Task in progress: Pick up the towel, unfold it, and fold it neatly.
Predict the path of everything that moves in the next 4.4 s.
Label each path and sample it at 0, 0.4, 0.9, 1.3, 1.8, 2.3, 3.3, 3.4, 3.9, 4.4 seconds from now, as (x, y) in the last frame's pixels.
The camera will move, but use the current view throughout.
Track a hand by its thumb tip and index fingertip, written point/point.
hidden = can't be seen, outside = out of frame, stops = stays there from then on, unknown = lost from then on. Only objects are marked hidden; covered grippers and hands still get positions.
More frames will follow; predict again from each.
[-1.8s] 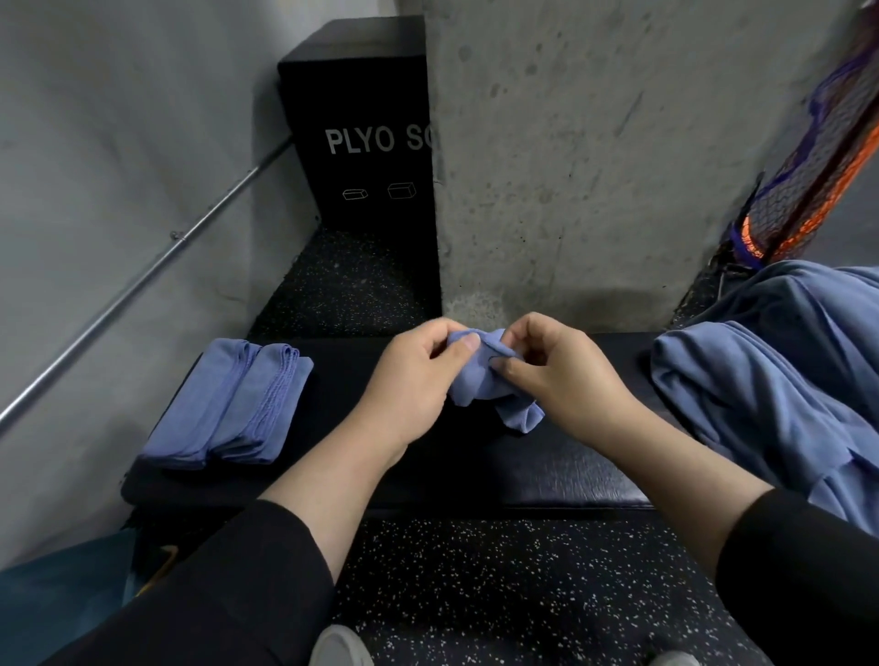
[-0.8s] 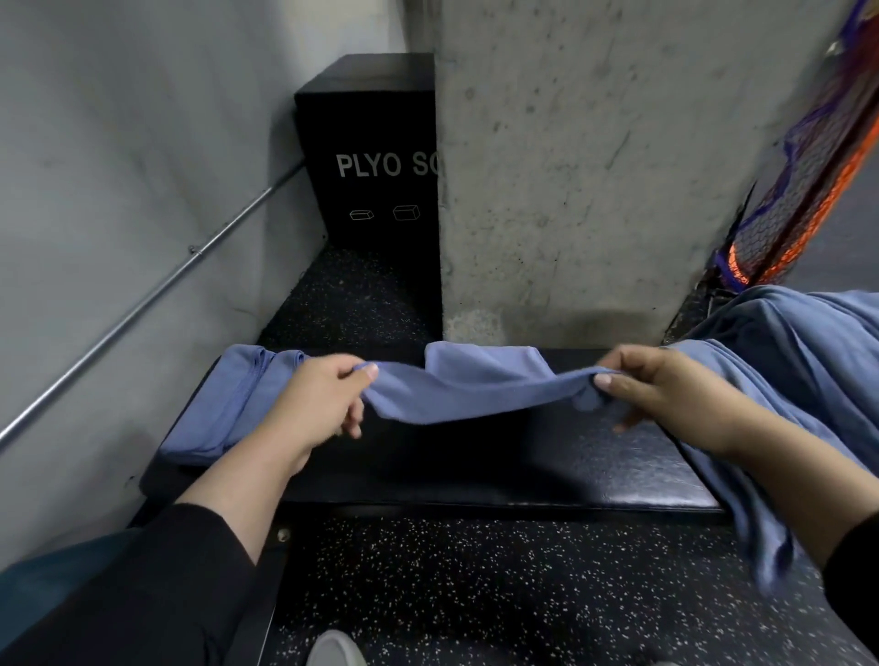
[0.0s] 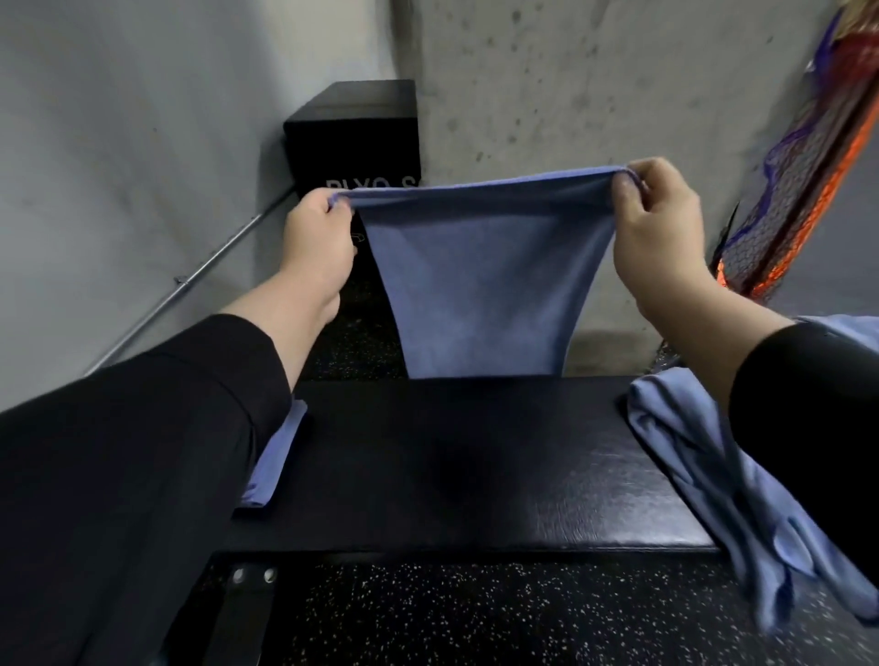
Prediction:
blue towel: (483, 268) (475, 407) (493, 498) (496, 496) (484, 465) (496, 492) (492, 478) (492, 478) (494, 492) (494, 488)
left hand: (338, 200)/(359, 204) (346, 371)/(351, 388) (377, 528)/(372, 552) (374, 450)/(382, 470) (380, 393)/(384, 407) (399, 442)/(388, 463) (411, 400)/(413, 416) (411, 401)/(411, 419) (406, 468)/(390, 493) (383, 379)/(390, 400)
right hand: (626, 174)/(614, 189) (604, 379)/(609, 399) (595, 517)/(610, 536) (589, 426)/(593, 449) (561, 393)/(568, 412) (568, 441)/(588, 465) (558, 386)/(561, 403) (555, 388)/(559, 402) (568, 461)/(568, 468) (593, 373)/(584, 397)

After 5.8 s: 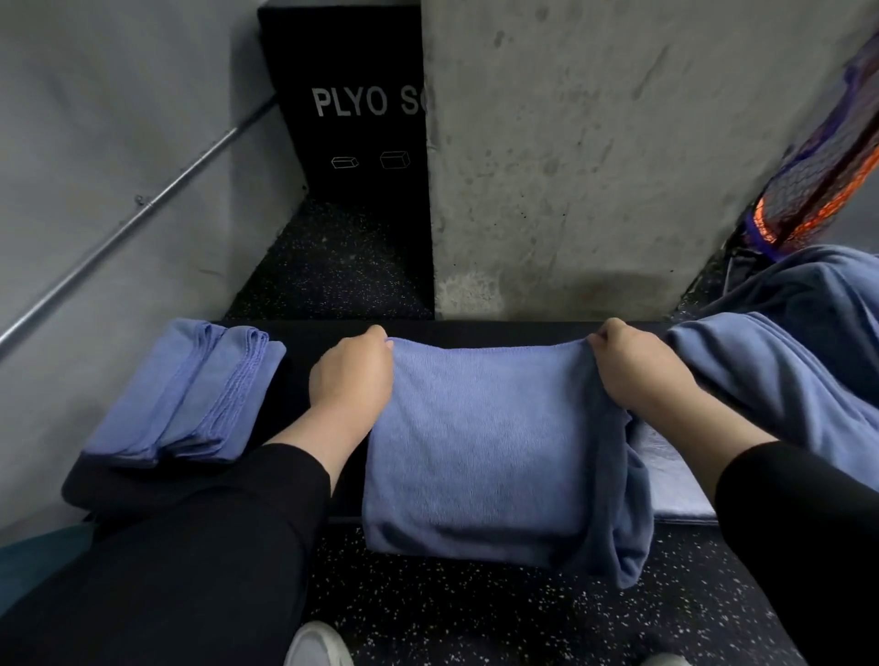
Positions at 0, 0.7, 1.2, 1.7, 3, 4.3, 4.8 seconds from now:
blue towel: (500, 453) (503, 449) (498, 472) (487, 553) (514, 416) (497, 399) (499, 401)
left hand: (376, 336)/(371, 356) (403, 363)/(398, 368) (353, 363)/(358, 349) (249, 331)/(240, 359) (308, 208)/(324, 219) (521, 458)/(517, 403) (524, 458)/(519, 404)
right hand: (597, 332)/(608, 348) (578, 360)/(594, 351) (645, 367)/(627, 354) (783, 425)/outside (740, 188)/(748, 176) (643, 441)/(650, 460) (641, 408)/(617, 406)

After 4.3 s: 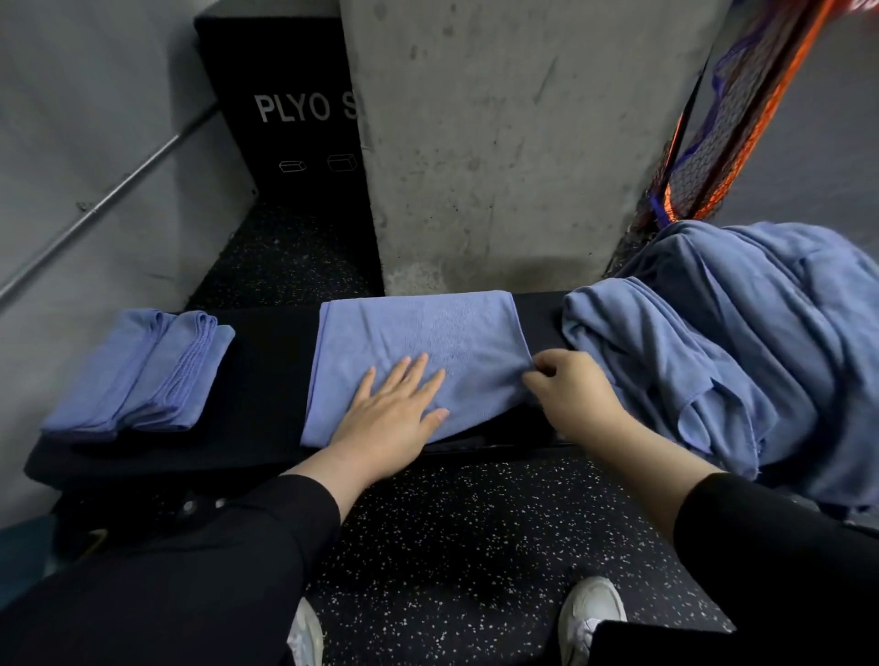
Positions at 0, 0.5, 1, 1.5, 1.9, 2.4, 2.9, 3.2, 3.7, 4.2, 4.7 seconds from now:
blue towel: (419, 357) (421, 358) (417, 359) (418, 360) (423, 361) (424, 362) (423, 362) (426, 368) (423, 365) (428, 405) (436, 362)
left hand: (442, 404)/(440, 362) (444, 404)/(442, 363) (443, 406)/(442, 363) (443, 406)/(442, 363) (444, 407)/(441, 363) (444, 407)/(441, 364) (439, 412)/(436, 369) (373, 455)/(374, 396) (307, 431)/(321, 413) (289, 425)/(282, 435) (319, 305)/(328, 313)
right hand: (534, 378)/(538, 392) (530, 352)/(514, 353) (529, 375)/(527, 376) (524, 403)/(527, 400) (543, 395)/(542, 404) (546, 403)/(559, 413) (520, 404)/(517, 394) (527, 445)/(517, 420) (538, 414)/(529, 413) (562, 378)/(559, 398) (536, 297)/(529, 304)

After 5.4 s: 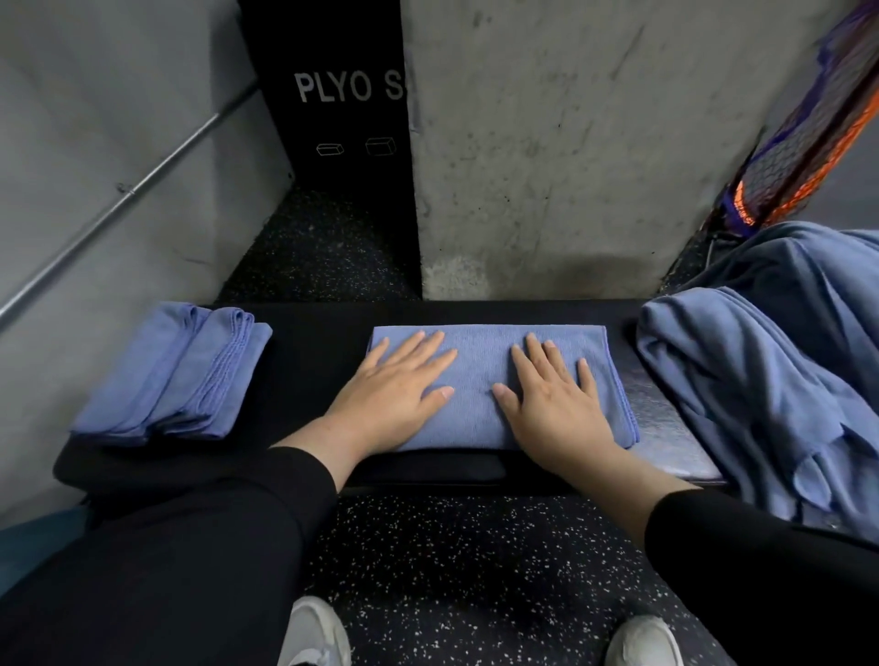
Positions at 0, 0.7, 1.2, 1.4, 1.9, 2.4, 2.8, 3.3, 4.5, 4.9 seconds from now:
blue towel: (488, 384) (469, 375) (450, 393) (450, 397) (450, 388) (479, 446) (488, 409) (483, 413) (495, 412) (493, 399)
left hand: (446, 384)/(451, 341) (427, 379)/(428, 359) (400, 438)/(412, 438) (385, 483)/(404, 445) (408, 502)/(412, 426) (409, 429)/(412, 448) (430, 361)/(443, 337) (462, 387)/(473, 354) (446, 432)/(430, 436) (449, 382)/(432, 365)
right hand: (498, 383)/(519, 342) (500, 362)/(513, 348) (486, 422)/(487, 418) (520, 470)/(481, 445) (495, 450)/(484, 441) (529, 412)/(546, 429) (552, 366)/(564, 382) (498, 392)/(497, 362) (535, 464)/(543, 429) (539, 390)/(548, 362)

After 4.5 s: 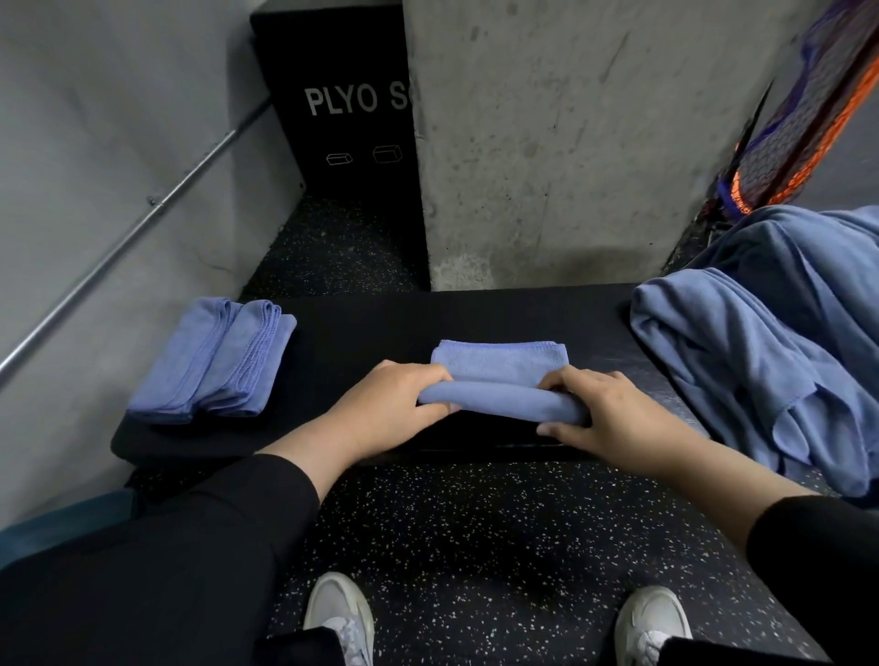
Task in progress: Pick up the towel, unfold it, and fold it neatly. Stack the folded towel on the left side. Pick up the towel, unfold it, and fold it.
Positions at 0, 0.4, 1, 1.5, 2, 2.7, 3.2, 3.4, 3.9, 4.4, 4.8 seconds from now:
blue towel: (500, 379) (498, 372) (497, 372) (493, 353) (436, 338) (189, 315) (186, 332) (184, 334) (193, 329) stops
left hand: (457, 400)/(443, 405) (458, 358)/(442, 344) (475, 403)/(466, 337) (462, 352)/(453, 332) (400, 352)/(385, 336) (143, 346)/(130, 343) (138, 356)/(134, 337) (144, 351)/(143, 343) (232, 277)/(232, 263) (558, 335)/(548, 320) (581, 348)/(569, 337)
right hand: (537, 426)/(544, 396) (540, 364)/(547, 338) (533, 403)/(524, 342) (533, 295)/(530, 313) (473, 304)/(472, 298) (210, 266)/(228, 274) (197, 282)/(198, 259) (184, 282)/(184, 270) (316, 274)/(318, 258) (642, 365)/(642, 335) (747, 350)/(766, 362)

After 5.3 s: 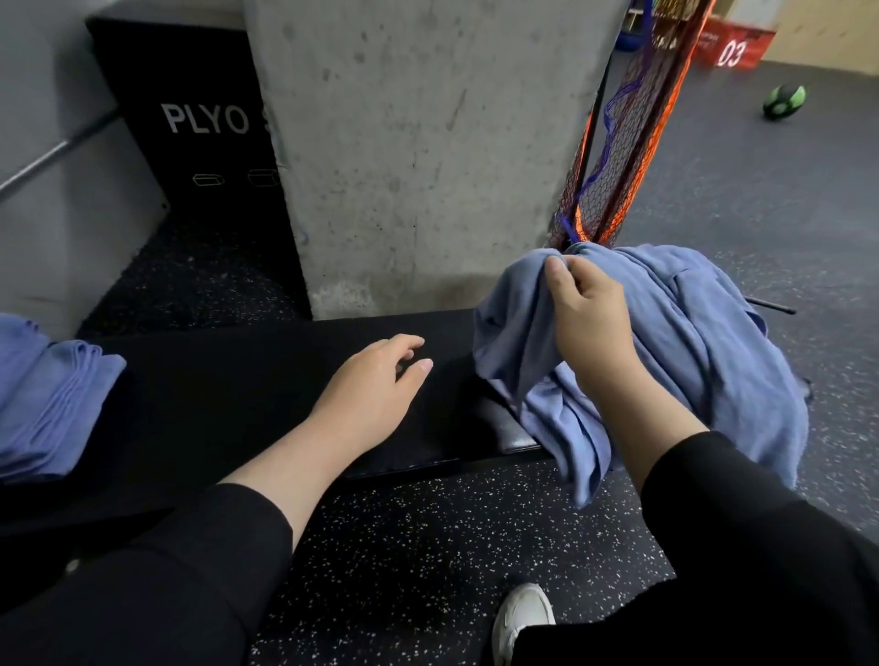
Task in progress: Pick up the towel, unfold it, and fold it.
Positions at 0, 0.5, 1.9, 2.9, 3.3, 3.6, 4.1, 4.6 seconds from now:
blue towel: (533, 350) (473, 370) (390, 380) (382, 360) (385, 398) (396, 387) (391, 380) (351, 371)
blue towel: hidden (594, 390) (517, 404) (552, 357) stops
left hand: (425, 358)/(424, 337) (417, 354)/(406, 345) (249, 278)/(270, 299) (189, 254)/(216, 267) (345, 373)/(340, 364) (385, 412)/(375, 378) (395, 414)/(386, 388) (414, 428)/(383, 408)
right hand: (552, 261)/(545, 289) (442, 287)/(425, 309) (496, 351)/(509, 339) (438, 411)/(435, 380) (419, 399)/(413, 384) (439, 413)/(451, 365) (467, 397)/(460, 387) (387, 352)/(395, 358)

